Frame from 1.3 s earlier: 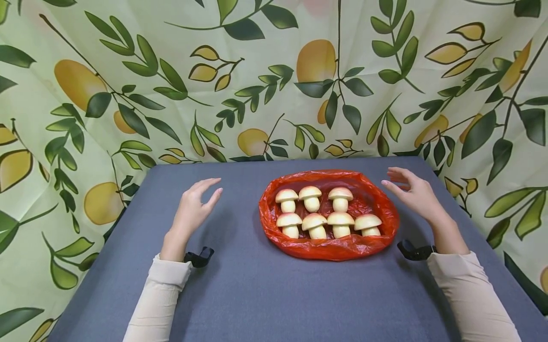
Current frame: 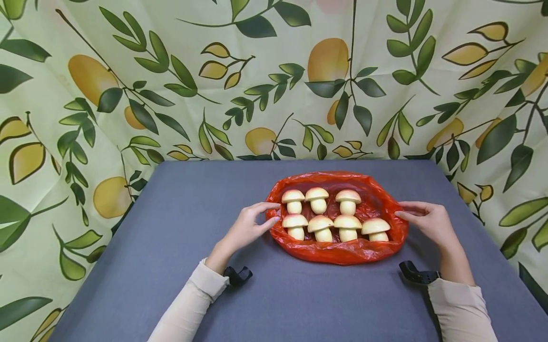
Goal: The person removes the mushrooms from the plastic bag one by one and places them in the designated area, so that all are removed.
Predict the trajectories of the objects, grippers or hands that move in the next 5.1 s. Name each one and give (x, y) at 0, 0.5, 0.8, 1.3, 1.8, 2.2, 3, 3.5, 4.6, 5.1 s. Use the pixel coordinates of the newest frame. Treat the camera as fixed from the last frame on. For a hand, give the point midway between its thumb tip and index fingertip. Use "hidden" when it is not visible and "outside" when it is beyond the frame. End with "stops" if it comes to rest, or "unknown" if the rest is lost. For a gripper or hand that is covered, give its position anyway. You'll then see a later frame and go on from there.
toy mushroom: (295, 225) (295, 225) (295, 225) (296, 225) (296, 225) (297, 227) (294, 221) (286, 213) (256, 193) (252, 193)
left hand: (281, 215) (298, 220) (301, 222) (300, 222) (300, 222) (302, 224) (298, 216) (290, 208) (256, 189) (252, 187)

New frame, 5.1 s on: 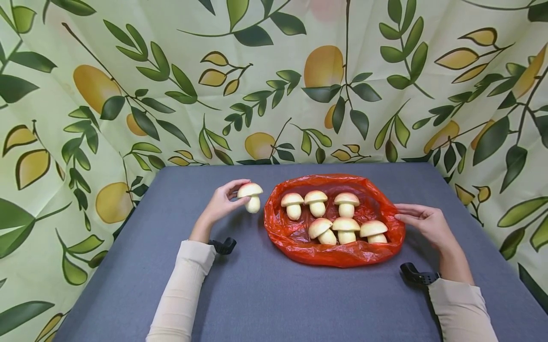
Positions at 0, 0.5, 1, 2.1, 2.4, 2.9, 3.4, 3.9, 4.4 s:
left hand: (251, 190) (249, 191) (252, 190) (253, 191) (252, 191) (247, 189) (248, 186) (261, 192) (280, 203)

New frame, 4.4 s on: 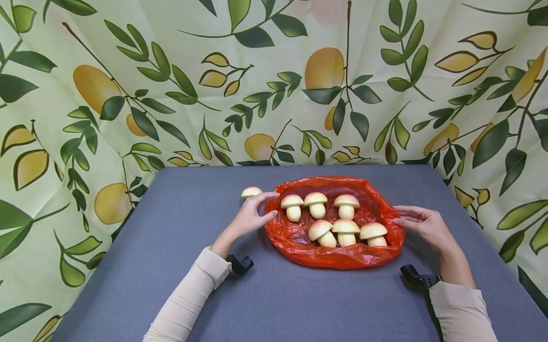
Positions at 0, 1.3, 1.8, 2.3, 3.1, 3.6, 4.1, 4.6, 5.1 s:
toy mushroom: (322, 232) (322, 232) (323, 232) (323, 233) (322, 232) (318, 226) (311, 218) (305, 214) (293, 214)
left hand: (280, 205) (317, 225) (324, 229) (326, 229) (325, 228) (321, 222) (313, 214) (307, 210) (296, 209)

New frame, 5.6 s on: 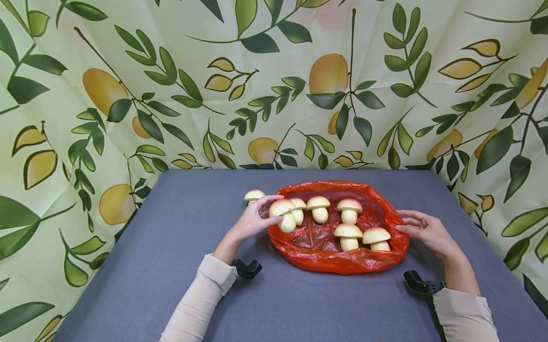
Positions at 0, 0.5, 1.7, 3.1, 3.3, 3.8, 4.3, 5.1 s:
toy mushroom: (283, 214) (274, 210) (254, 203) (236, 203) (234, 203) stops
left hand: (286, 209) (275, 205) (255, 198) (236, 197) (235, 198) (233, 197) stops

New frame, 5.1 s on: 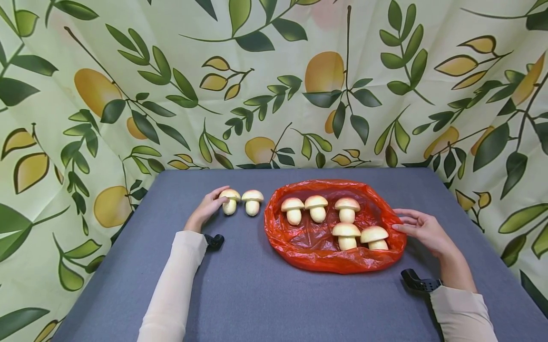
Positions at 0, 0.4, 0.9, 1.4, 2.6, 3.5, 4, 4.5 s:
left hand: (229, 194) (230, 193) (229, 194) (230, 194) (242, 195) (267, 197) (260, 196) (259, 195)

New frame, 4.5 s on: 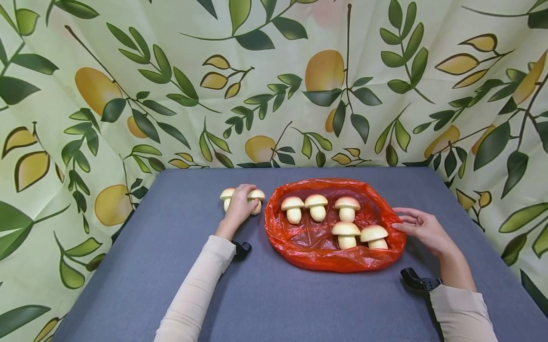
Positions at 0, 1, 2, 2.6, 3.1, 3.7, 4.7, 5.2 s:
toy mushroom: (346, 234) (346, 234) (346, 234) (346, 234) (346, 233) (346, 234) (339, 226) (330, 222)
left hand: (259, 194) (268, 197) (321, 221) (344, 227) (352, 230) (349, 231) (342, 220) (333, 217)

